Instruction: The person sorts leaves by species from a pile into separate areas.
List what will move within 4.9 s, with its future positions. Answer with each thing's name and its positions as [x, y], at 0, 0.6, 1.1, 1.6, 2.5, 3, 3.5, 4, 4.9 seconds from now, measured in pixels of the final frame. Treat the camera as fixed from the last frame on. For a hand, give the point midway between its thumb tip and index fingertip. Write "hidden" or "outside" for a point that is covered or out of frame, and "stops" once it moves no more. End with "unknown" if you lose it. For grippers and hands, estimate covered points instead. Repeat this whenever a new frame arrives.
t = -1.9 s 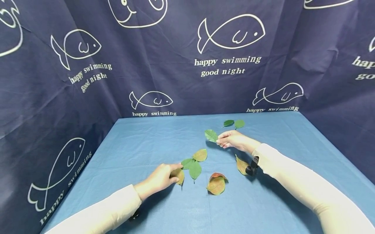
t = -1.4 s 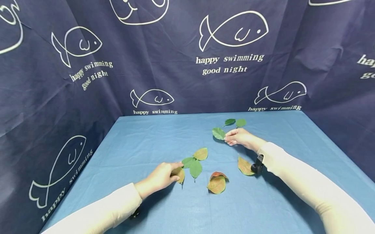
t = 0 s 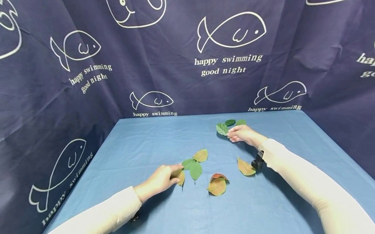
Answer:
dark green veined leaf: [222, 129] [230, 128] [236, 128] [244, 127] [250, 132] stops
right hand: [231, 135] [238, 133] [246, 134] [253, 133] [260, 136] [263, 135] [253, 132] [233, 136] [209, 156]

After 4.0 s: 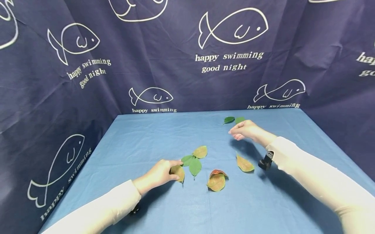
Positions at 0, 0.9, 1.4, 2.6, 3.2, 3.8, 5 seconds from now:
right hand: [233, 133] [209, 153] [201, 160] [198, 164] stops

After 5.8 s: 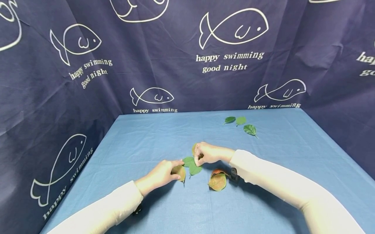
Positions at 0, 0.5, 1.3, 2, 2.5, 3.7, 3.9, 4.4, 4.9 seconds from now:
light green pointed leaf: [195, 168] [194, 168] [194, 168] [195, 169] [197, 167] [199, 142] [203, 139] [213, 133] [224, 131]
right hand: [201, 166] [199, 164] [199, 164] [200, 165] [200, 163] [206, 142] [209, 139] [220, 134] [234, 132]

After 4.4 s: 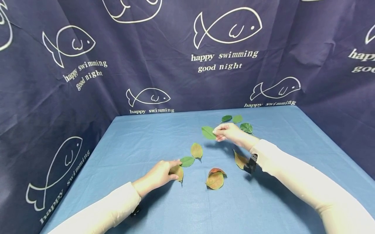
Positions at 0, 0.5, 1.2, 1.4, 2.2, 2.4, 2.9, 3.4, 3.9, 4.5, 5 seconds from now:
light green pointed leaf: [209, 133] [220, 131] [230, 129] [231, 129] [235, 131] stops
right hand: [217, 134] [230, 131] [240, 130] [242, 131] [246, 131] [247, 132] [243, 134] [225, 136] [200, 150] [192, 155] [189, 161]

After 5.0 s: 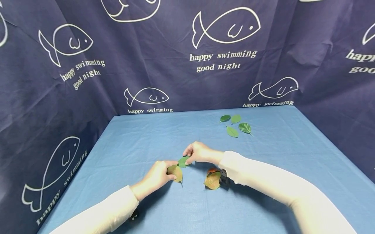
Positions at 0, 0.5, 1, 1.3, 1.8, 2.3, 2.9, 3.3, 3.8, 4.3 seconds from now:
green oval leaf: [184, 162] [184, 163] [184, 164] [185, 164] [186, 165] [187, 163] [189, 157] [193, 150] [196, 143] [205, 134]
right hand: [188, 161] [188, 162] [187, 163] [186, 162] [187, 161] [188, 158] [190, 152] [194, 145] [202, 139] [213, 132]

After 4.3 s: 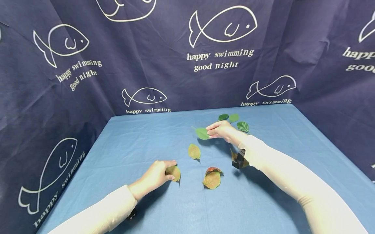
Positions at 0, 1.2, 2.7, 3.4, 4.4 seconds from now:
green oval leaf: [203, 134] [218, 131] stops
right hand: [211, 131] [227, 128] [242, 131] [235, 149] [236, 158]

